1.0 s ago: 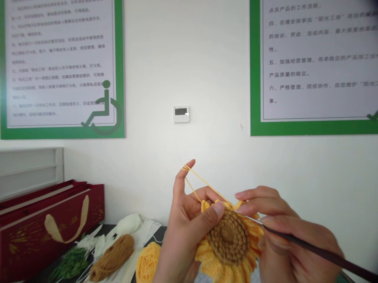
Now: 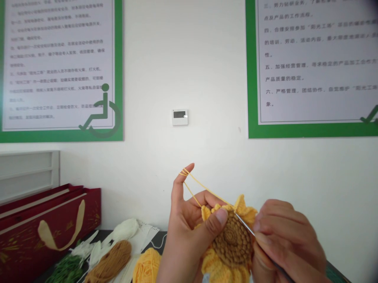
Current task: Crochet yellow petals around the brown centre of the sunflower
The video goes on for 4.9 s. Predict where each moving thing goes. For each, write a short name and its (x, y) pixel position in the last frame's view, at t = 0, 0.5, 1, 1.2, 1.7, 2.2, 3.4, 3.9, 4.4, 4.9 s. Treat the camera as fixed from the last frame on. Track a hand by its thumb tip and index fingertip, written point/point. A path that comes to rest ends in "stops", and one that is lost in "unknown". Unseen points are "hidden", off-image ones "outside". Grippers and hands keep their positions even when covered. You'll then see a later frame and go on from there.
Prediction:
crocheted sunflower with yellow petals and brown centre: (230, 240) (231, 226) (230, 222) (230, 226) (232, 218) (226, 226) (232, 245) (231, 243) (231, 240) (231, 236)
crochet hook with dark handle: (275, 263) (268, 248) (273, 248) (283, 240) (264, 248) (294, 205) (296, 231) (277, 217) (262, 211) (265, 207)
left hand: (231, 206)/(190, 166) (234, 213)/(188, 167) (239, 212)/(188, 168) (237, 213)/(186, 169) (235, 205)/(172, 164) (233, 212)/(188, 165) (241, 213)/(195, 166) (244, 211)/(194, 165) (243, 218)/(198, 167) (241, 216)/(203, 169)
right hand: (259, 234)/(251, 244) (248, 229)/(253, 251) (241, 222)/(245, 238) (245, 216)/(252, 228) (244, 224)/(238, 228) (259, 202)/(253, 216) (245, 212)/(244, 215) (244, 210)/(243, 215) (239, 207)/(243, 210) (236, 200)/(244, 208)

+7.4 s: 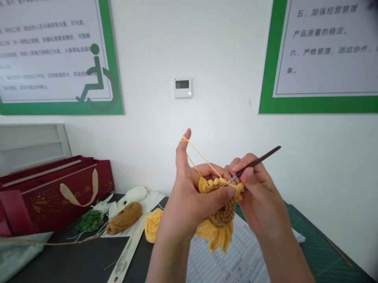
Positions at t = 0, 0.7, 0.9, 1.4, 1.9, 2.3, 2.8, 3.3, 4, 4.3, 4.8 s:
crocheted sunflower with yellow petals and brown centre: (221, 212) (225, 226) (226, 229) (222, 212) (220, 210) (229, 206) (229, 201) (228, 199) (238, 211) stops
crochet hook with dark handle: (252, 164) (260, 164) (264, 164) (242, 167) (235, 172) (245, 173) (247, 173) (262, 175) (263, 171) (264, 173) (266, 174)
left hand: (247, 189)/(188, 133) (259, 216)/(198, 138) (259, 218)/(202, 137) (251, 196)/(203, 136) (239, 190)/(205, 137) (245, 191)/(212, 138) (246, 191)/(227, 152) (241, 181)/(202, 138) (243, 192)/(222, 148) stops
right hand: (246, 164)/(238, 174) (258, 164)/(250, 180) (262, 166)/(252, 181) (239, 160)/(239, 178) (235, 162)/(235, 180) (238, 165)/(242, 181) (242, 165)/(248, 180) (238, 171)/(237, 177) (237, 183)/(236, 182) stops

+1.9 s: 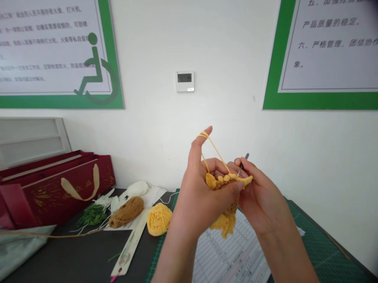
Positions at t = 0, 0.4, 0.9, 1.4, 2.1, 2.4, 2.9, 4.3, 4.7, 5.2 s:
crocheted sunflower with yellow petals and brown centre: (226, 204) (235, 200) (235, 195) (235, 193) (245, 204) (245, 204) (245, 204) (246, 203) (246, 201) (255, 200)
crochet hook with dark handle: (242, 166) (251, 167) (254, 167) (273, 168) (273, 164) (274, 166) (276, 167) (283, 169) (283, 167) (282, 155)
left hand: (247, 183)/(211, 130) (252, 184)/(218, 131) (254, 184)/(234, 145) (248, 174)/(207, 131) (251, 185)/(229, 141) (248, 183)/(229, 141) (249, 185)/(229, 143) (249, 182)/(229, 143) (246, 177)/(227, 142) (254, 175)/(225, 138)
right hand: (242, 155)/(242, 174) (244, 158)/(249, 175) (249, 159)/(255, 174) (246, 164)/(245, 170) (244, 176)/(243, 175) (244, 174)/(243, 174) (244, 174)/(244, 175) (246, 174)/(247, 176) (246, 170)/(246, 173) (256, 158)/(251, 162)

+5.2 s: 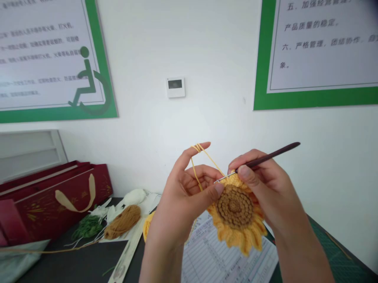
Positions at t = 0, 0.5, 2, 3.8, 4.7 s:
crocheted sunflower with yellow petals and brown centre: (235, 208) (234, 203) (233, 202) (221, 195) (216, 191)
crochet hook with dark handle: (260, 160) (255, 162) (255, 160) (246, 173) (240, 168)
printed paper form: (221, 258) (221, 258) (221, 258) hidden (224, 239)
left hand: (233, 183)/(208, 145) (226, 178)/(187, 140) (229, 179)/(196, 138) (217, 180)/(200, 145) (214, 176)/(196, 145)

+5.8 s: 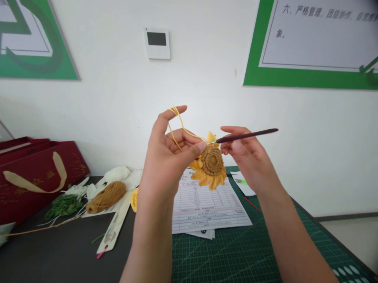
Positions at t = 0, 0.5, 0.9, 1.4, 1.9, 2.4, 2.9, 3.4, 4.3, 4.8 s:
crocheted sunflower with yellow petals and brown centre: (211, 161) (212, 163) (219, 160) (223, 161) (224, 164) (225, 166) (226, 165) (224, 165) (223, 167) (222, 176)
crochet hook with dark handle: (243, 136) (250, 138) (254, 133) (257, 127) (266, 124) (278, 125) (278, 122) (295, 129) (284, 129) (294, 143)
left hand: (209, 145)/(187, 109) (214, 147)/(192, 108) (218, 147)/(190, 107) (219, 142)/(161, 97) (218, 137)/(158, 95) (216, 135)/(159, 95) (217, 133)/(155, 95) (228, 136)/(168, 93) (231, 144)/(164, 98) (227, 146)/(172, 103)
right hand: (229, 143)/(222, 130) (218, 141)/(224, 143) (229, 133)/(229, 138) (235, 129)/(232, 138) (242, 127)/(234, 137) (241, 130)/(238, 132) (249, 126)/(243, 131) (244, 136)/(239, 140) (247, 137)/(239, 140) (241, 149)/(242, 153)

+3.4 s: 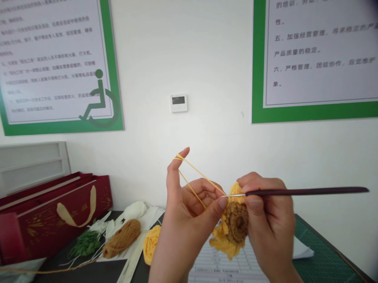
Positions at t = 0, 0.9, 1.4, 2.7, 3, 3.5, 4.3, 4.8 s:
crocheted sunflower with yellow petals and brown centre: (234, 222) (234, 225) (235, 233) (235, 238) stops
crochet hook with dark handle: (295, 192) (285, 191) (298, 206) (301, 188) (301, 186) (302, 196) (283, 183) (304, 209)
left hand: (235, 193)/(187, 151) (237, 202)/(184, 154) (236, 202)/(190, 156) (235, 201)/(178, 154) (234, 201)/(174, 154) (231, 197)/(168, 154) (229, 200)/(169, 153) (231, 203)/(170, 154)
right hand: (251, 192)/(247, 196) (253, 194)/(246, 197) (251, 204)/(250, 210) (248, 200)/(246, 207) (249, 199)/(246, 206) (252, 200)/(247, 207) (256, 188)/(255, 201) (259, 204)/(258, 213)

